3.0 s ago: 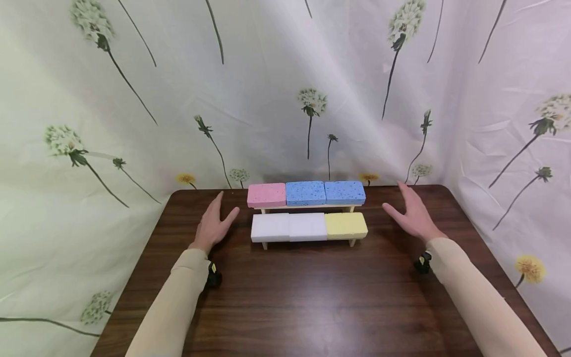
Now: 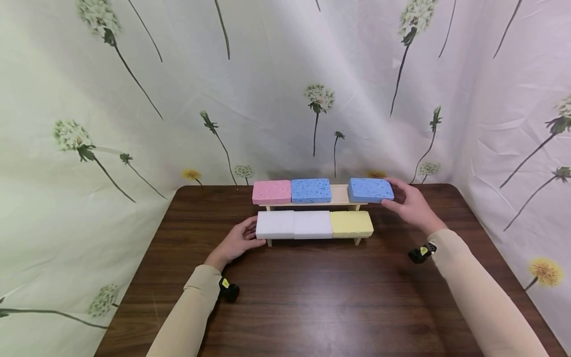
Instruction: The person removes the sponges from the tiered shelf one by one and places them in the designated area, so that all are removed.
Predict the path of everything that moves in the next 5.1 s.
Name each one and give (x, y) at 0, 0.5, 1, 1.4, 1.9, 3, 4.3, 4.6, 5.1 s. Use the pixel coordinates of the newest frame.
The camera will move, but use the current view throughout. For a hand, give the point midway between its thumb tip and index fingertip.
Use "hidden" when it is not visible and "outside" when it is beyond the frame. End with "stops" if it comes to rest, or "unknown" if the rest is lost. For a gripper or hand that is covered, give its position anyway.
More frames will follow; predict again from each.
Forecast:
blue sponge: (371, 189) (384, 192) (395, 194) (397, 201) (390, 211) (380, 216) (381, 217) stops
right hand: (371, 190) (385, 192) (395, 195) (397, 202) (389, 210) (380, 215) (379, 214) (378, 212) (371, 197)

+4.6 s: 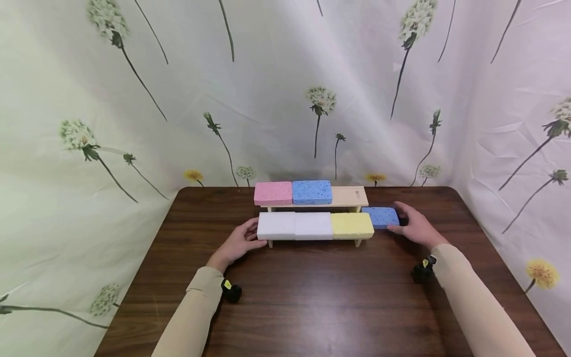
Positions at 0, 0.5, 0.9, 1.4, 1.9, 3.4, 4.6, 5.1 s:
blue sponge: (312, 191) (312, 191) (312, 191) (312, 191) (312, 191) (312, 191) (328, 192) (336, 191)
right hand: (379, 213) (371, 198) (358, 194) (340, 195) (328, 193) (312, 190) (328, 191) (337, 192)

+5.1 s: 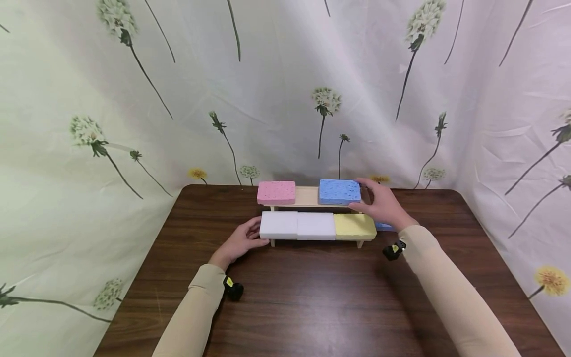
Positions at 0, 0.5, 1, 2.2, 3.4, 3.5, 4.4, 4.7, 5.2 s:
blue sponge: (340, 191) (348, 191) (356, 191) (377, 193) (398, 196) (400, 197) (416, 205) (419, 209) (423, 214)
right hand: (340, 193) (348, 192) (356, 192) (377, 193) (399, 196) (401, 197) (415, 207) (419, 210) (423, 214)

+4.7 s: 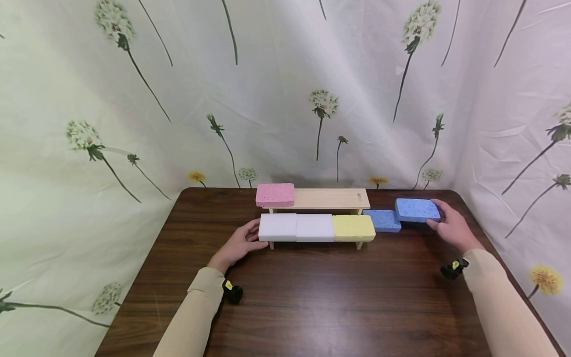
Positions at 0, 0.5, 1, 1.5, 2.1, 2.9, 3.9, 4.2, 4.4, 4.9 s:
blue sponge: (418, 209) (421, 214) (420, 219) stops
right hand: (418, 210) (421, 214) (421, 219) (421, 220) (420, 221) (415, 212) (376, 197) (365, 194) (358, 192) (343, 191)

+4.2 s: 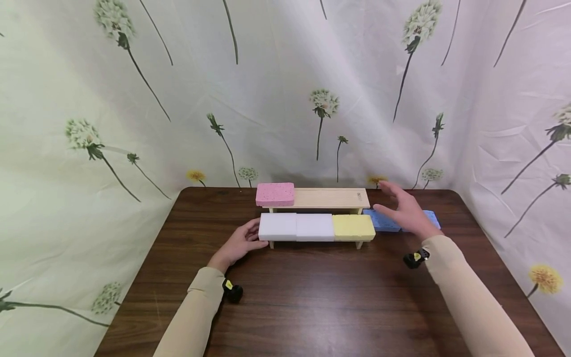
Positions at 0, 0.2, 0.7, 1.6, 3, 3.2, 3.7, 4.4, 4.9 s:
right hand: (365, 193) (358, 192) (343, 191) (307, 194) (280, 194) (278, 194) (277, 194) (280, 193) (285, 191)

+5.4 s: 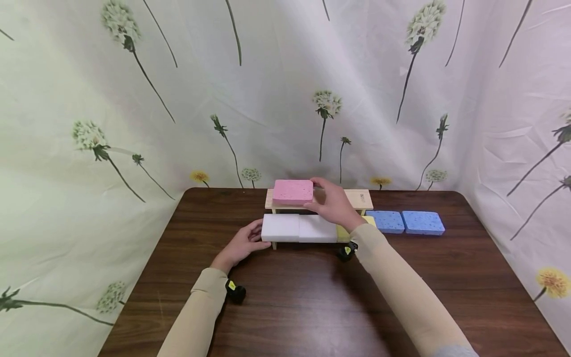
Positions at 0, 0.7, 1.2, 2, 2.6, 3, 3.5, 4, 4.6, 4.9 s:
pink sponge: (293, 191) (311, 191) (324, 193) (345, 196) (362, 197) (375, 202) (388, 209) (398, 216) (407, 226) (409, 232)
right hand: (294, 192) (312, 192) (324, 195) (347, 197) (364, 199) (377, 203) (390, 210) (400, 216) (409, 227) (409, 232)

